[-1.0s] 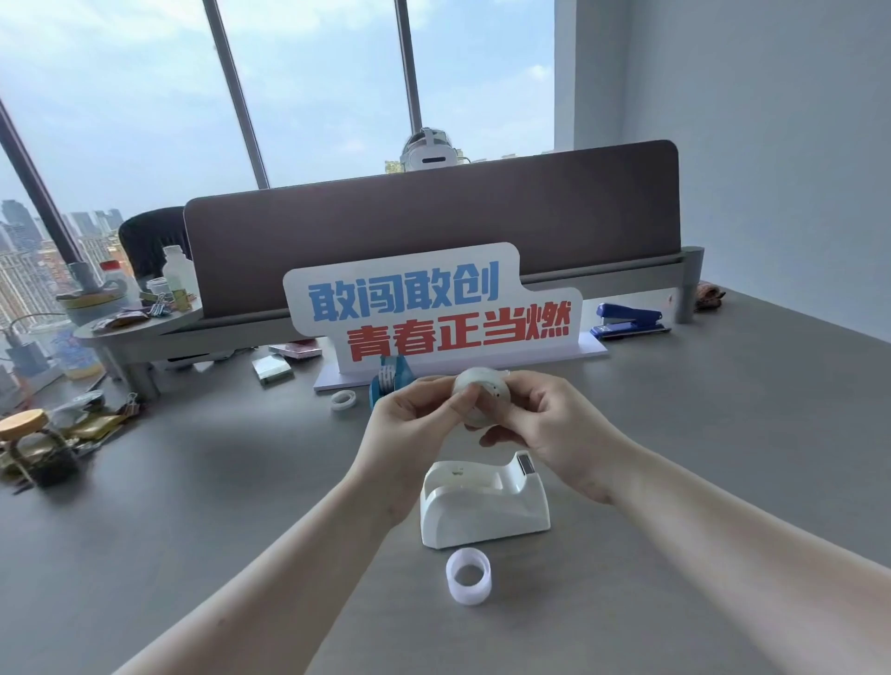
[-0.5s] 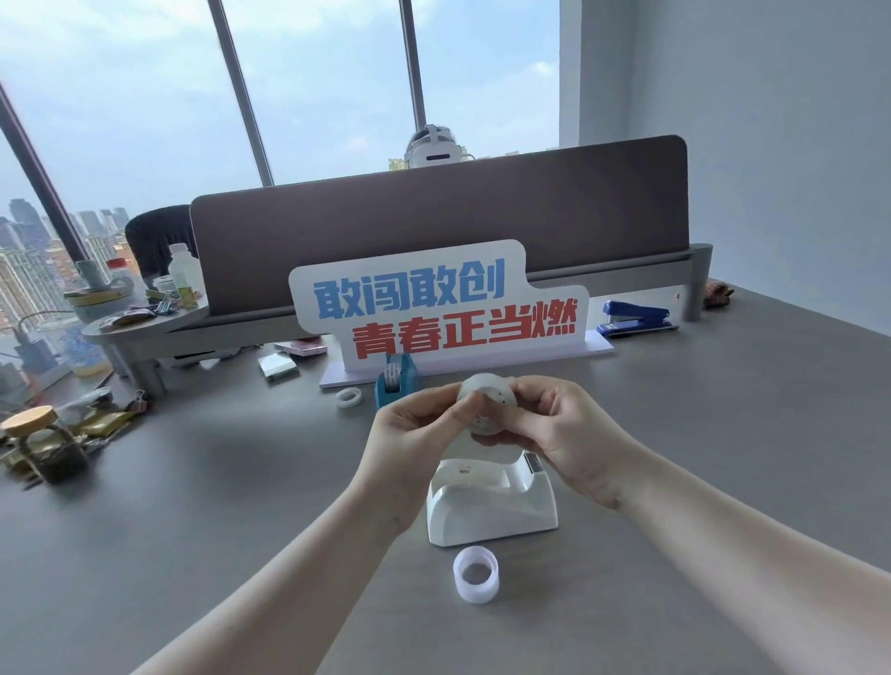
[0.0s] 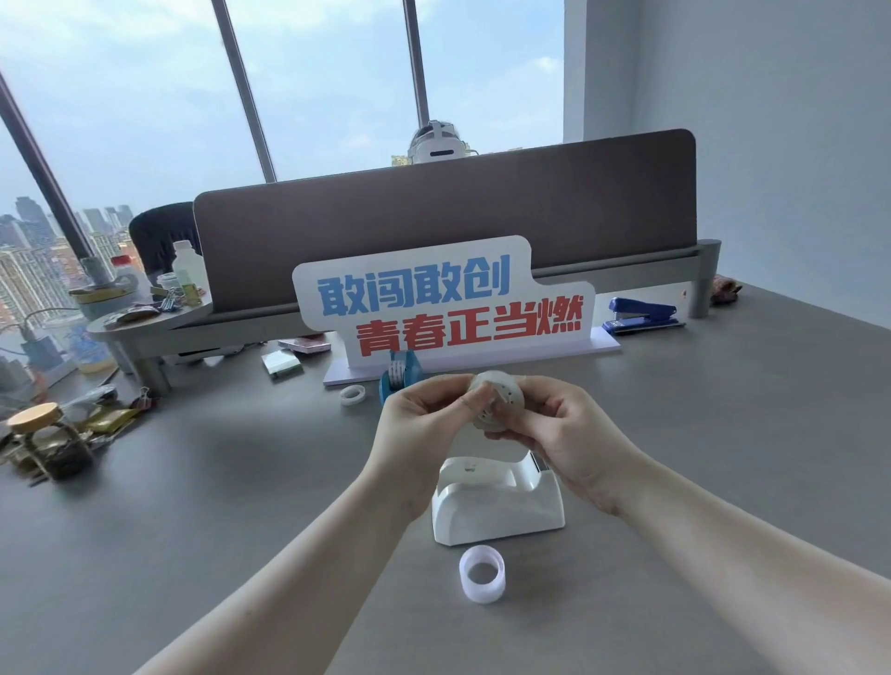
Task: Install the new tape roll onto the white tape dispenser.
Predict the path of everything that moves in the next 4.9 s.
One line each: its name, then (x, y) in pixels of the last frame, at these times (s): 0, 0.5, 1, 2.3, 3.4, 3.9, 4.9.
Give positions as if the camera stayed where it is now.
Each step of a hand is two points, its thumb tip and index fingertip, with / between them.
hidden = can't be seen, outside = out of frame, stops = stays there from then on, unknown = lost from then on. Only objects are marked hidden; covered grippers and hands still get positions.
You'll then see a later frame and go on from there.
clear whitish tape roll: (494, 399) (488, 400) (491, 413) (476, 450) (468, 460) (466, 467) (471, 472)
left hand: (492, 392)/(499, 386) (491, 396)/(493, 382) (496, 413)/(496, 404) (485, 443)/(472, 415) (475, 461)/(477, 435) (479, 466)/(477, 435) (475, 471)/(477, 461)
right hand: (493, 402)/(472, 392) (486, 397)/(465, 394) (493, 419)/(480, 402) (518, 405)/(520, 421) (556, 417)/(559, 431) (557, 421)/(560, 433) (554, 426)/(557, 442)

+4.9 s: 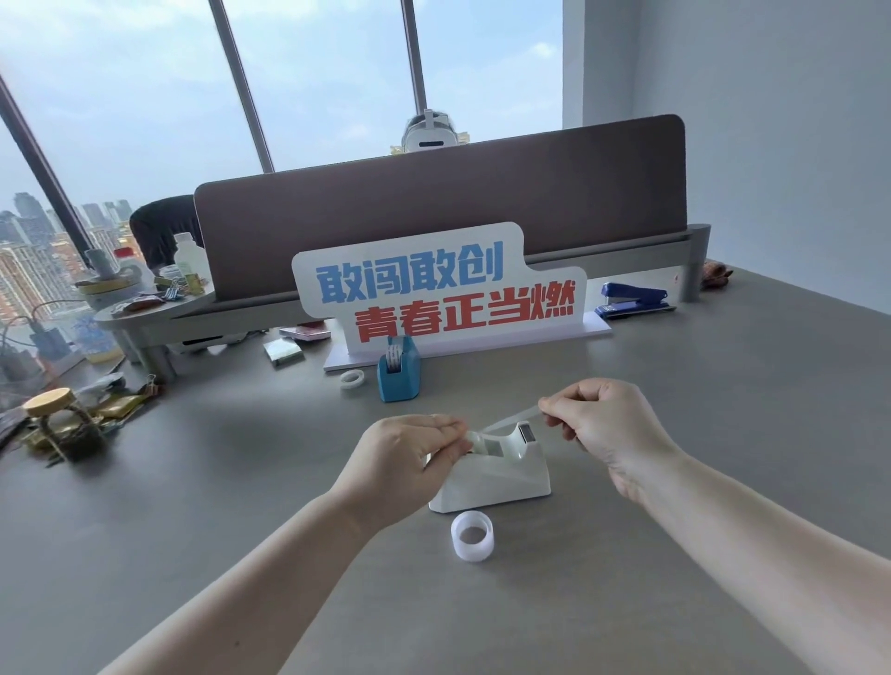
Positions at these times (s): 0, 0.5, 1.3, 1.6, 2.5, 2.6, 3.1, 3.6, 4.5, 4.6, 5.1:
clear whitish tape roll: (462, 444) (468, 446) (468, 445) (468, 445) (468, 445) (468, 445) hidden hidden (533, 378) (531, 370) (517, 346)
white tape dispenser: (490, 473) (490, 473) (490, 473) (490, 473) (490, 473) (488, 475) (482, 470) (531, 438) (529, 390) (526, 382) (515, 355)
pale lavender tape ring: (472, 536) (472, 536) (472, 536) (472, 536) (472, 536) (472, 536) (472, 536) (475, 527) (476, 413) (477, 400) (467, 369)
left hand: (465, 441)/(469, 433) (474, 444)/(484, 430) (480, 448)/(483, 423) (481, 448)/(483, 423) (481, 448)/(481, 422) (474, 449)/(471, 420) (426, 501)/(411, 530) (495, 520)/(480, 517) (477, 410)/(473, 421) (479, 397)/(476, 405) (468, 364)/(463, 374)
right hand: (541, 400)/(543, 415) (556, 411)/(557, 425) (578, 432)/(577, 447) (557, 445)/(564, 460) (545, 441)/(521, 405) (518, 443)/(492, 403) (435, 475)/(442, 456) (516, 467)/(497, 435) (547, 412)/(519, 389) (547, 402)/(516, 378) (530, 374)/(503, 353)

